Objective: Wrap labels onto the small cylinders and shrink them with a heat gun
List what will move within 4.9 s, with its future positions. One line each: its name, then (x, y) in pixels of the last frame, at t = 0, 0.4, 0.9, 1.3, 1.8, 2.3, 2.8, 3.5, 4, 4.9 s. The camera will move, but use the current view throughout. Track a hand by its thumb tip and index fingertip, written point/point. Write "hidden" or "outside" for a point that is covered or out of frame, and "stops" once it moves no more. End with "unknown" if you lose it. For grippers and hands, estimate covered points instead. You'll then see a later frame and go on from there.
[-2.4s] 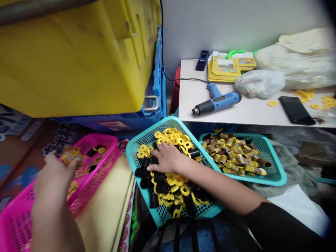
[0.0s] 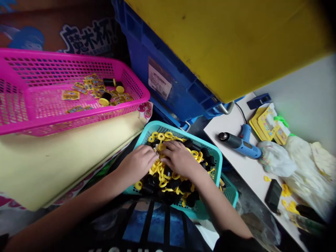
small yellow printed label: hidden hidden hidden (162, 149) (159, 143) (99, 82) hidden hidden hidden hidden
left hand: (156, 158)/(155, 160) (162, 152)/(158, 147) (163, 147)/(159, 149) (164, 157)/(161, 154) (163, 141)/(159, 142) (103, 86)/(92, 90) (164, 158)/(168, 154) (180, 158)/(181, 145) (166, 161)/(168, 157) (175, 164)/(177, 164)
right hand: (159, 159)/(158, 151) (169, 163)/(168, 159) (169, 164)/(168, 159) (170, 164)/(167, 158) (170, 166)/(168, 161) (173, 172)/(167, 162) (183, 165)/(182, 161) (194, 171)/(191, 161) (191, 176)/(187, 167) (185, 183)/(181, 168)

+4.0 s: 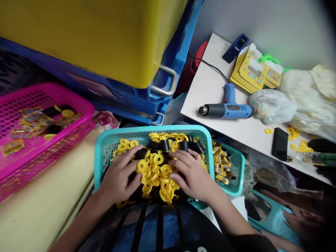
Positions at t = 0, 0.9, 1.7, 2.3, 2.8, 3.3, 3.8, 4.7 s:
left hand: (139, 171)/(144, 165) (149, 172)/(153, 169) (158, 154)/(164, 145) (152, 148)/(159, 151) (155, 150)/(165, 148) (152, 138)/(162, 134) (149, 140)/(161, 143) (154, 192)/(158, 179)
right hand: (171, 175)/(168, 165) (163, 188)/(160, 170) (166, 153)/(175, 141) (159, 202)/(150, 172) (182, 177)/(189, 158) (145, 181)/(153, 151) (177, 173)/(166, 166) (174, 183)/(170, 172)

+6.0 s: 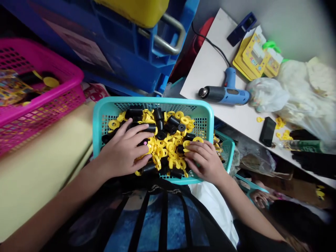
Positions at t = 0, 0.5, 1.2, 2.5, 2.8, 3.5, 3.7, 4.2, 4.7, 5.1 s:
teal basket of yellow and black parts: (153, 140) (153, 140) (153, 140) (153, 140) (153, 140) (151, 142) (150, 141) (147, 142) (147, 142) (144, 144)
left hand: (148, 154)/(144, 155) (146, 153)/(145, 152) (149, 149)/(147, 151) (149, 123)/(158, 134) (90, 112)/(137, 115) (111, 142)/(113, 132) (111, 141)/(112, 132) (108, 138)/(110, 128) (106, 140)/(101, 128) (134, 122)/(131, 107)
right hand: (186, 159)/(185, 155) (155, 169)/(150, 155) (161, 159)/(161, 151) (167, 158)/(169, 154) (137, 170)/(135, 159) (139, 160)/(138, 154) (127, 167)/(123, 154) (151, 142)/(151, 139) (154, 139)/(152, 137) (143, 146)/(134, 132)

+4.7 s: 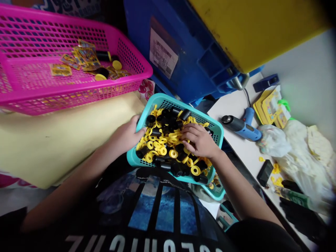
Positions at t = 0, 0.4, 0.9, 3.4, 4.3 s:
teal basket of yellow and black parts: (176, 141) (178, 142) (178, 142) (179, 142) (165, 147)
left hand: (145, 127)/(141, 116) (174, 121)/(174, 109) (167, 137)/(170, 133) (168, 168)/(162, 175) (184, 127)/(189, 115)
right hand: (183, 142)/(181, 139) (183, 144)/(178, 129) (174, 147)/(174, 127) (215, 123)/(211, 116) (188, 136)/(191, 127)

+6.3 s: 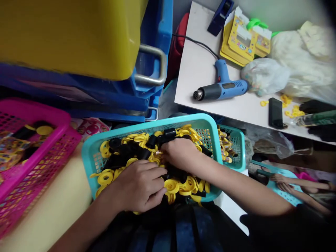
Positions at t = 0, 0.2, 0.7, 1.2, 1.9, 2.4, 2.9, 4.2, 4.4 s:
small yellow printed label: (158, 153) (165, 148) (134, 149) hidden hidden hidden hidden hidden hidden
left hand: (165, 187)/(161, 190) (164, 186)/(163, 188) (132, 147)/(126, 140) unknown
right hand: (165, 152)/(168, 153) (172, 148)/(179, 152) (160, 156)/(160, 147) (165, 159)/(163, 162) (168, 152)/(168, 149) (167, 161)/(171, 160) (151, 196)/(141, 176) (176, 185)/(179, 180) (178, 181)/(182, 179)

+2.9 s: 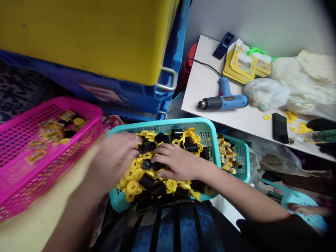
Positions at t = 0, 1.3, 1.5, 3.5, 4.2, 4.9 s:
teal basket of yellow and black parts: (164, 165) (164, 165) (164, 165) (181, 162) (243, 108) (261, 74)
small black cylinder with yellow cap: hidden (203, 186) (203, 186) (210, 187) hidden hidden
left hand: (136, 156)/(143, 144) (150, 180)/(150, 178) (150, 180)/(150, 180) (146, 170)/(142, 157) (212, 108)/(211, 103) unknown
right hand: (156, 178)/(149, 163) (177, 175)/(180, 172) (179, 172)/(182, 171) (212, 182)/(211, 182) outside/(310, 141) unknown

